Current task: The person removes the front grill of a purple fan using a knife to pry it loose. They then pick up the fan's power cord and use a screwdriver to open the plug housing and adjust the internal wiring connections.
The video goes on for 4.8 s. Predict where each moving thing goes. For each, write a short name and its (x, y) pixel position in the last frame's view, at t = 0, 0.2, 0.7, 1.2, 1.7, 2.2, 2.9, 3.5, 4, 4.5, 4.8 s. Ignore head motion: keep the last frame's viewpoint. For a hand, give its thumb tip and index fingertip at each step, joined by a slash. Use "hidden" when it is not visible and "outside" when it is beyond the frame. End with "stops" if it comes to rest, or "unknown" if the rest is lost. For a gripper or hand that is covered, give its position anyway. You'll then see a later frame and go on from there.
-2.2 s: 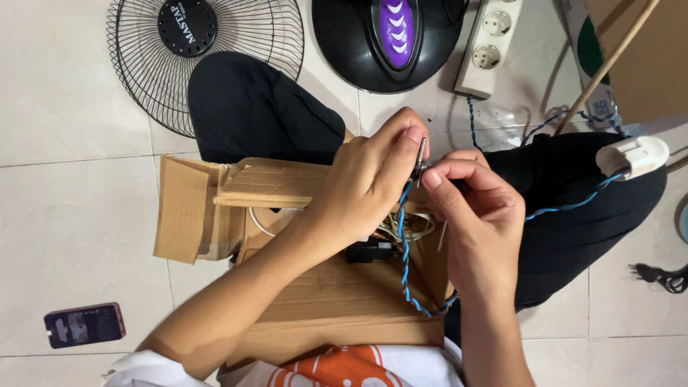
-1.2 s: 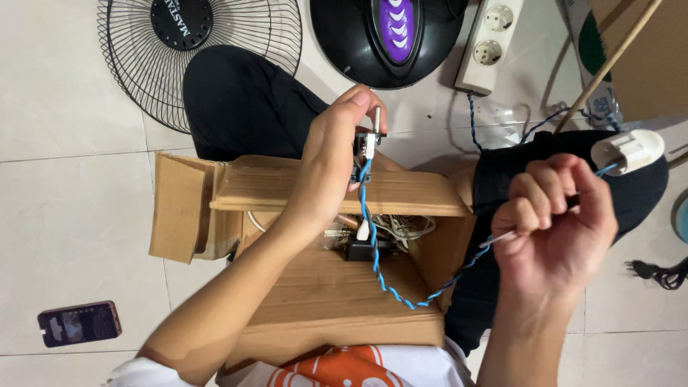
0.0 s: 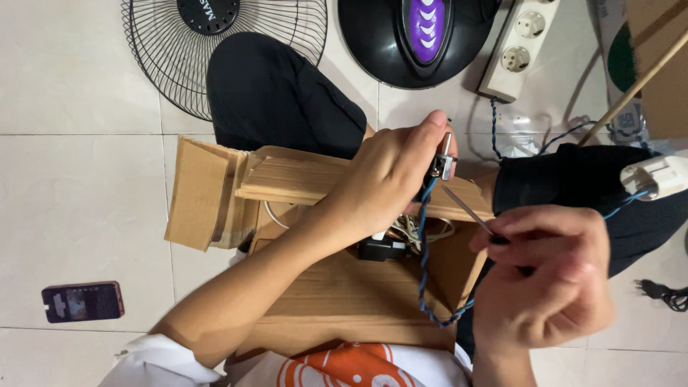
black two-pin plug insert: (441, 166) (443, 165) (435, 157) (436, 152) (433, 155) (432, 151) (430, 149) (427, 148) (427, 146) (426, 149) (422, 140)
black-handled screwdriver: (491, 233) (489, 230) (467, 219) (475, 201) (465, 185) (466, 183) (452, 178) (456, 175) (447, 173) (444, 169) (444, 165)
white plug housing: (658, 177) (662, 177) (660, 180) (651, 88) (655, 84) (671, 60) (667, 66) (670, 45) (665, 54) (669, 37) (677, 49)
blue and black twisted cord: (432, 315) (438, 307) (439, 296) (459, 240) (460, 223) (474, 237) (449, 208) (449, 198) (440, 194) (437, 184) (439, 190)
left hand: (433, 114)/(441, 167) (433, 115)/(437, 167) (425, 111)/(435, 158) (422, 110)/(439, 138) (420, 116)/(433, 151) (417, 109)/(435, 135) (414, 113)/(420, 154) (408, 107)/(433, 131) (409, 107)/(427, 142) (410, 112)/(411, 162) (399, 105)/(425, 131)
right hand: (587, 270)/(506, 259) (564, 258)/(490, 251) (494, 220)/(470, 232) (469, 203)/(483, 203) (489, 210)/(480, 205) (479, 193)/(466, 200) (458, 195)/(468, 189) (472, 193)/(468, 209) (456, 190)/(460, 192) (469, 187)/(483, 189) (454, 187)/(463, 195)

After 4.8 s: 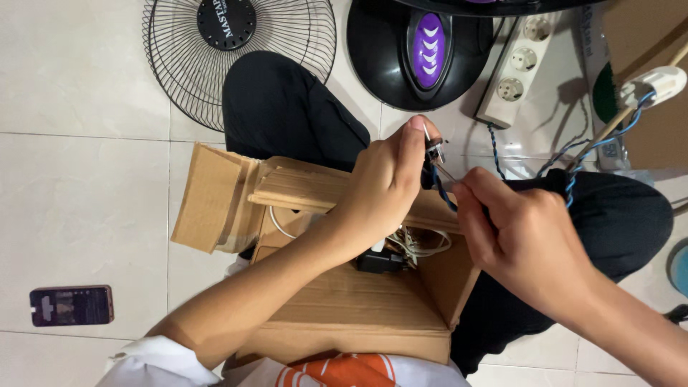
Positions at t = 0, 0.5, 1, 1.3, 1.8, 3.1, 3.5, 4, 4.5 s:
white plug housing: (654, 87) (672, 161) (641, 77) (639, 91) (647, 111) (611, 138) stops
blue and black twisted cord: (447, 201) (444, 221) (443, 201) (465, 241) (452, 225) (445, 198) (486, 245) (444, 195) (579, 195)
right hand: (461, 199)/(468, 206) (466, 193)/(472, 226) (452, 185)/(456, 198) (463, 186)/(458, 219) (457, 193)/(458, 207) (467, 180)/(470, 183) (466, 176)/(468, 205) (457, 186)/(458, 190) (453, 184)/(458, 202)

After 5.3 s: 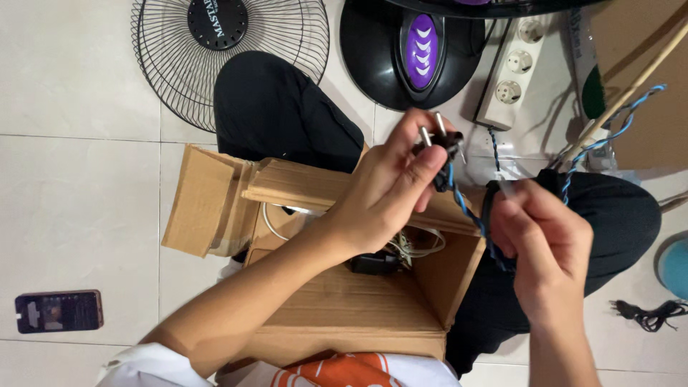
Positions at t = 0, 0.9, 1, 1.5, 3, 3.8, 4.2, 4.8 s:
black two-pin plug insert: (441, 151) (470, 173) (469, 172) (478, 191) (462, 197) (470, 194) (462, 198) (416, 168)
black-handled screwdriver: (507, 193) (563, 216) (556, 213) (505, 203) (509, 201) (516, 205) (512, 201) (499, 231)
blue and black twisted cord: (486, 239) (484, 243) (483, 241) (478, 246) (466, 254) (467, 251) (500, 225) (439, 214)
left hand: (440, 153)/(448, 140) (475, 195)/(477, 153) (473, 191)/(473, 148) (479, 216)/(486, 164) (471, 225)/(481, 191) (443, 190)/(499, 180) (475, 224)/(487, 194) (437, 140)/(434, 156)
right hand: (498, 205)/(499, 225) (492, 192)/(541, 216) (488, 192)/(536, 216) (508, 197)/(487, 177) (478, 218)/(500, 201) (477, 218)/(509, 211) (477, 214)/(498, 207) (449, 230)/(481, 241)

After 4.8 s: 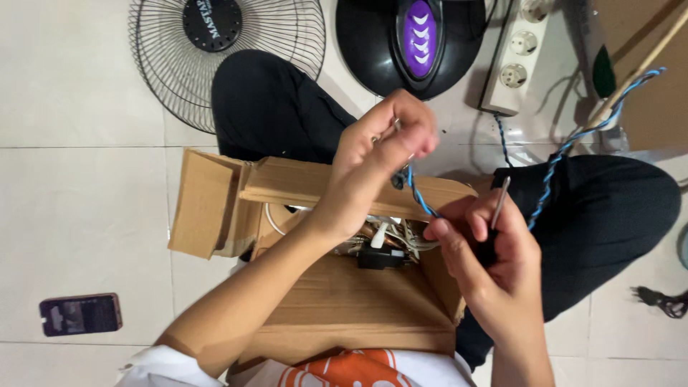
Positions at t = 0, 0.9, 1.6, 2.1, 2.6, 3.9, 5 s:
black two-pin plug insert: (399, 163) (410, 172) (419, 174) (419, 164) (423, 169) (425, 162) (427, 159)
black-handled screwdriver: (493, 224) (499, 247) (462, 220) (514, 226) (496, 194) (467, 220) (438, 191)
blue and black twisted cord: (428, 210) (435, 222) (421, 206) (447, 222) (457, 226) (448, 221) (529, 195)
left hand: (418, 133)/(418, 150) (412, 128)/(411, 181) (426, 125)/(417, 183) (420, 118)/(418, 178) (433, 119)/(426, 176) (419, 116)/(432, 179) (409, 118)/(432, 160)
right hand: (443, 224)/(475, 235) (446, 237)/(483, 258) (414, 209)/(451, 232) (528, 216)/(499, 241) (497, 198)/(516, 176) (449, 232)/(495, 243) (505, 251)/(470, 242)

